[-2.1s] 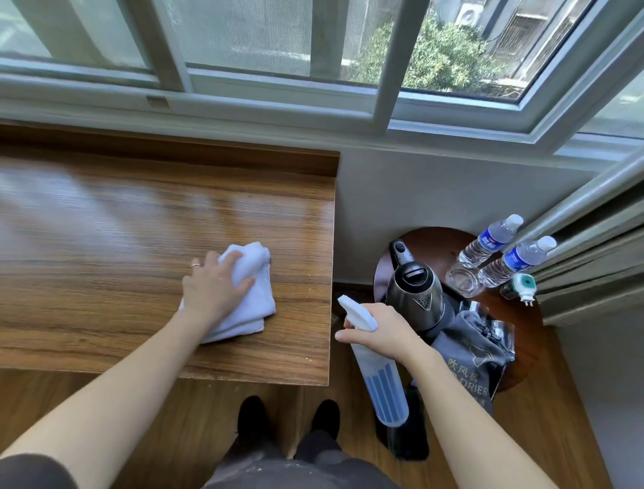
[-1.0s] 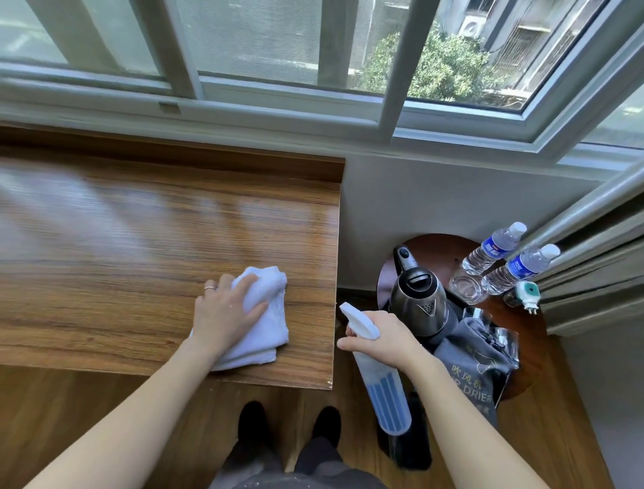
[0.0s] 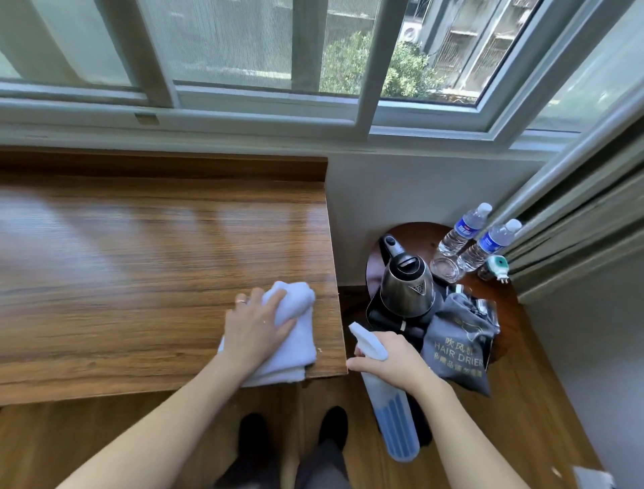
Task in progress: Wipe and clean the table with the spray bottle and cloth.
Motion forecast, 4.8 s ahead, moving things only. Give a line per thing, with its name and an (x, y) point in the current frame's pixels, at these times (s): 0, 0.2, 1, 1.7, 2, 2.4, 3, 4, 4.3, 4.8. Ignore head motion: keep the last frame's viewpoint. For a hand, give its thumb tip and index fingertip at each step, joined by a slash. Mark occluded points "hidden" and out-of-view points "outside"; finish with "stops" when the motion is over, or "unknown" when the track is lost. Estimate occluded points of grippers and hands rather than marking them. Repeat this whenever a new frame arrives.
white folded cloth: (280, 337) (260, 324) (307, 322) (285, 358) (219, 349) (231, 381) (199, 357) (219, 369) (287, 365) (322, 351)
spray bottle with blue liquid: (388, 401) (388, 397) (440, 390) (400, 403) (361, 433) (333, 446) (310, 439) (344, 428) (366, 419) (423, 381)
left hand: (290, 323)/(276, 301) (272, 311)/(255, 292) (336, 320)/(318, 299) (299, 356)/(286, 334) (221, 342)/(207, 323) (230, 385)/(221, 362) (195, 354)/(186, 329) (229, 364)/(214, 342) (310, 374)/(293, 349) (356, 340)/(338, 323)
right hand: (347, 363)/(362, 361) (346, 362)/(362, 358) (390, 363)/(403, 357) (354, 371)/(368, 365) (313, 403)/(331, 395) (280, 415)/(302, 405) (257, 411)/(277, 400) (302, 387)/(318, 385) (327, 377)/(343, 375) (381, 342)/(394, 340)

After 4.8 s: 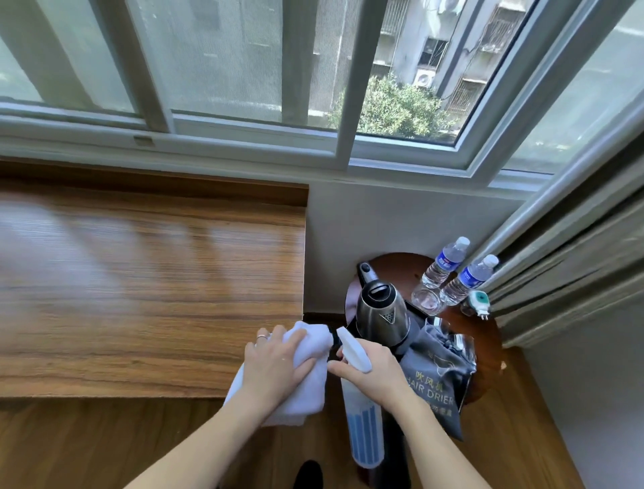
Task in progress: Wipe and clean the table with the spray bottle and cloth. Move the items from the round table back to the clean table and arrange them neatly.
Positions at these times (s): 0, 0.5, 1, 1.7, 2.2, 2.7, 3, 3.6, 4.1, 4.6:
white folded cloth: (294, 376) (293, 338) (262, 291) (257, 267) (257, 267) (257, 267) (257, 267) (257, 267) (257, 267) (262, 279)
spray bottle with blue liquid: (362, 407) (366, 365) (344, 308) (376, 223) (421, 210) (417, 226) (418, 233) stops
left hand: (311, 362)/(297, 344) (309, 318)/(294, 307) (274, 271)/(261, 259) (351, 231)/(368, 208) (420, 229)/(419, 216) (413, 239)/(411, 231) (415, 245)/(414, 234) (397, 243)/(389, 225) (311, 218)/(308, 203) (240, 232)/(239, 227)
right hand: (328, 364)/(344, 364) (336, 327)/(348, 328) (326, 271)/(340, 281) (367, 195)/(374, 197) (410, 192)/(421, 188) (407, 232)/(421, 220) (407, 240)/(421, 230) (408, 243)/(422, 247) (324, 214)/(334, 204) (268, 231)/(281, 216)

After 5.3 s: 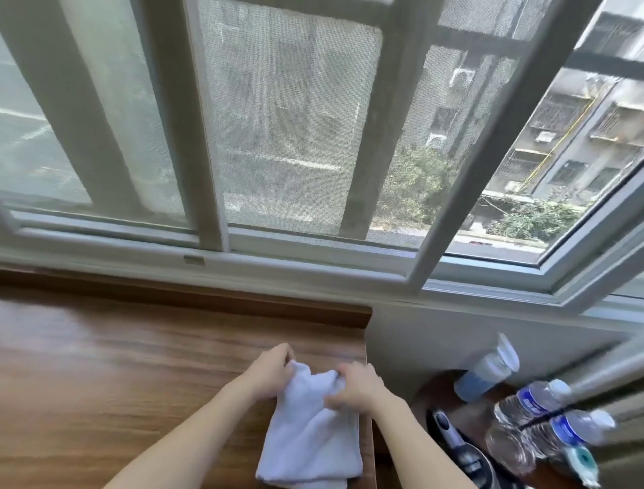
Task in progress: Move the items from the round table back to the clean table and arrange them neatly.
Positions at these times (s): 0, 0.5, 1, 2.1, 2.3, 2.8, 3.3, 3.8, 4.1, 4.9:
white folded cloth: (310, 425) (271, 391) (192, 355) (1, 361) (8, 357) (46, 343) (58, 345) (64, 346) (66, 340) (65, 339)
left hand: (292, 360)/(291, 366) (255, 340)/(255, 341) (134, 314)/(133, 319) outside outside outside (10, 311)/(7, 299) (17, 331)/(12, 317) (12, 341)/(24, 315) (13, 341)/(30, 322)
right hand: (329, 401)/(338, 388) (298, 385)/(298, 354) (218, 319)/(229, 322) outside/(2, 327) (0, 319)/(7, 317) (52, 289)/(64, 287) (49, 323)/(73, 303) (33, 332)/(76, 328) (25, 336)/(69, 327) (4, 347)/(47, 323)

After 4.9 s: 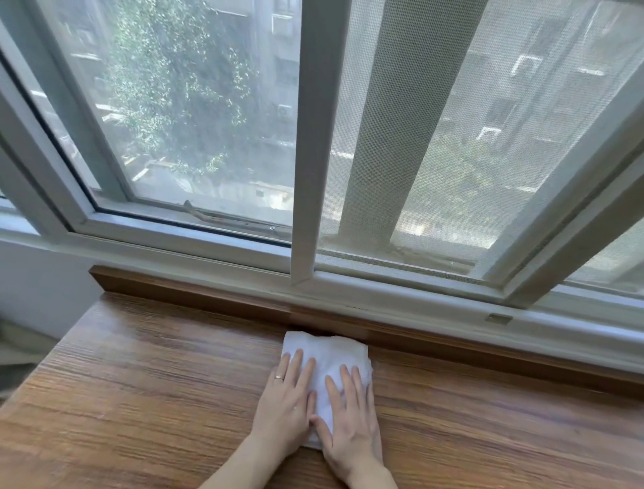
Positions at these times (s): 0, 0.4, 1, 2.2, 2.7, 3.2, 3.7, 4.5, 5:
white folded cloth: (324, 385) (325, 385) (339, 382) stops
left hand: (309, 395)/(305, 370) (311, 407)/(306, 372) (319, 397)/(308, 362) outside outside outside outside outside outside
right hand: (316, 407)/(332, 375) (322, 401)/(350, 363) (331, 396)/(362, 376) outside outside outside outside outside outside

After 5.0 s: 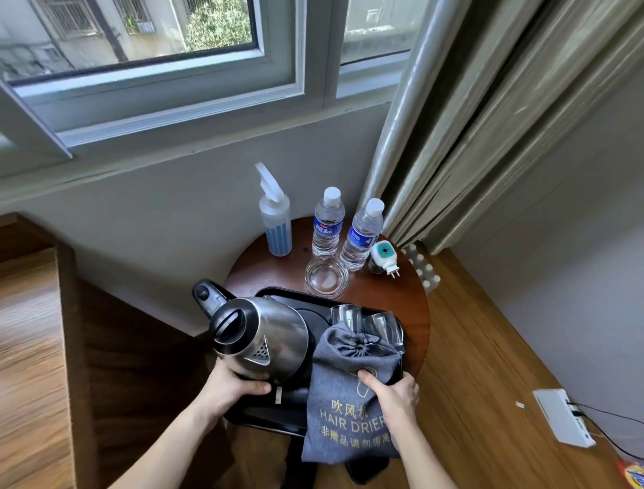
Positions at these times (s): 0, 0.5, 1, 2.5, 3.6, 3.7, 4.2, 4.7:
black tray with kettle, glasses and hair dryer bag: (310, 365) (306, 351) (205, 317) outside outside outside outside outside
left hand: (270, 398)/(265, 379) (254, 389)/(250, 367) (88, 389)/(92, 328) unknown
right hand: (356, 373)/(402, 375) (357, 358)/(402, 358) (259, 294)/(335, 291) unknown

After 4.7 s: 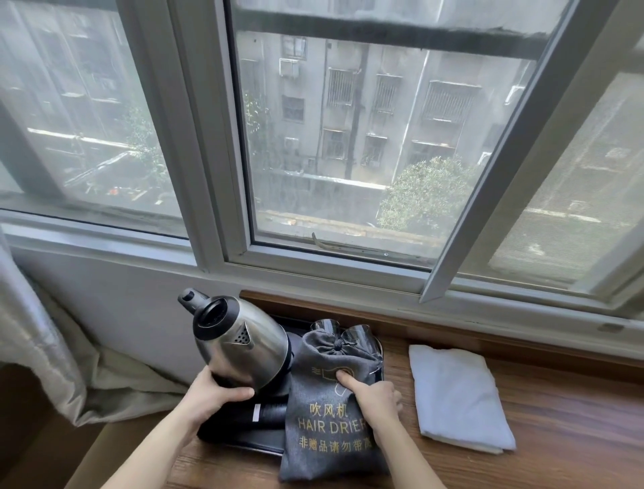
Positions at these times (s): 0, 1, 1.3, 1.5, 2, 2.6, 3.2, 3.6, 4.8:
white folded cloth: (459, 397) (459, 397) (459, 397) (459, 397) (459, 397) (463, 398) (552, 407) (552, 411) (558, 413)
black tray with kettle, glasses and hair dryer bag: (288, 388) (275, 386) stops
left hand: (255, 399)/(241, 373) (348, 449)/(325, 404) (421, 445)/(395, 393) (459, 427)/(429, 383) (462, 385)/(431, 351) (455, 385)/(432, 346) (539, 388)/(508, 347) (536, 389)/(503, 354) (547, 402)/(509, 381)
right hand: (338, 369)/(383, 387) (383, 385)/(420, 375) (434, 405)/(464, 383) (491, 415)/(510, 396) (507, 392)/(517, 361) (474, 385)/(478, 361) (566, 390)/(564, 370) (560, 393)/(557, 374) (563, 399)/(564, 384)

